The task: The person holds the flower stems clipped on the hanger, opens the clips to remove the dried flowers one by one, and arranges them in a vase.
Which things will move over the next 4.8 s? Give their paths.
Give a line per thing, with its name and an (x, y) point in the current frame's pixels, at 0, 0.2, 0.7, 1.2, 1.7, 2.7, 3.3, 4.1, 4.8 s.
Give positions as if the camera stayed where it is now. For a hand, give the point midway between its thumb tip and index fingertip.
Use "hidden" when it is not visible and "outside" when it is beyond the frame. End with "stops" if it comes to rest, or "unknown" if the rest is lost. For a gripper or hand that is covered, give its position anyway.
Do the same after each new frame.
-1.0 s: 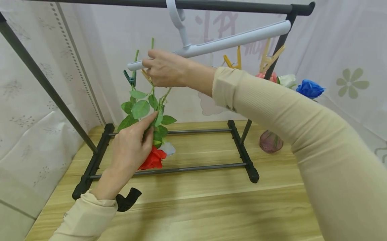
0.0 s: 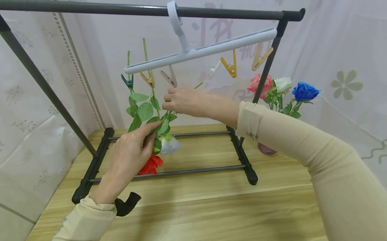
red rose with stem: (162, 129) (165, 133) (190, 147) (279, 113) (361, 84) (315, 96) (309, 103) (314, 99) (314, 99)
pale blue rose with stem: (158, 114) (158, 114) (158, 114) (158, 120) (162, 120) (161, 121) (162, 121) (160, 122) (153, 126)
left hand: (153, 129) (157, 131) (151, 123) (147, 120) (149, 121) (152, 123) (153, 123) (151, 123) (146, 125)
right hand: (165, 106) (173, 116) (207, 141) (269, 126) (330, 94) (297, 113) (291, 120) (269, 130) (160, 96)

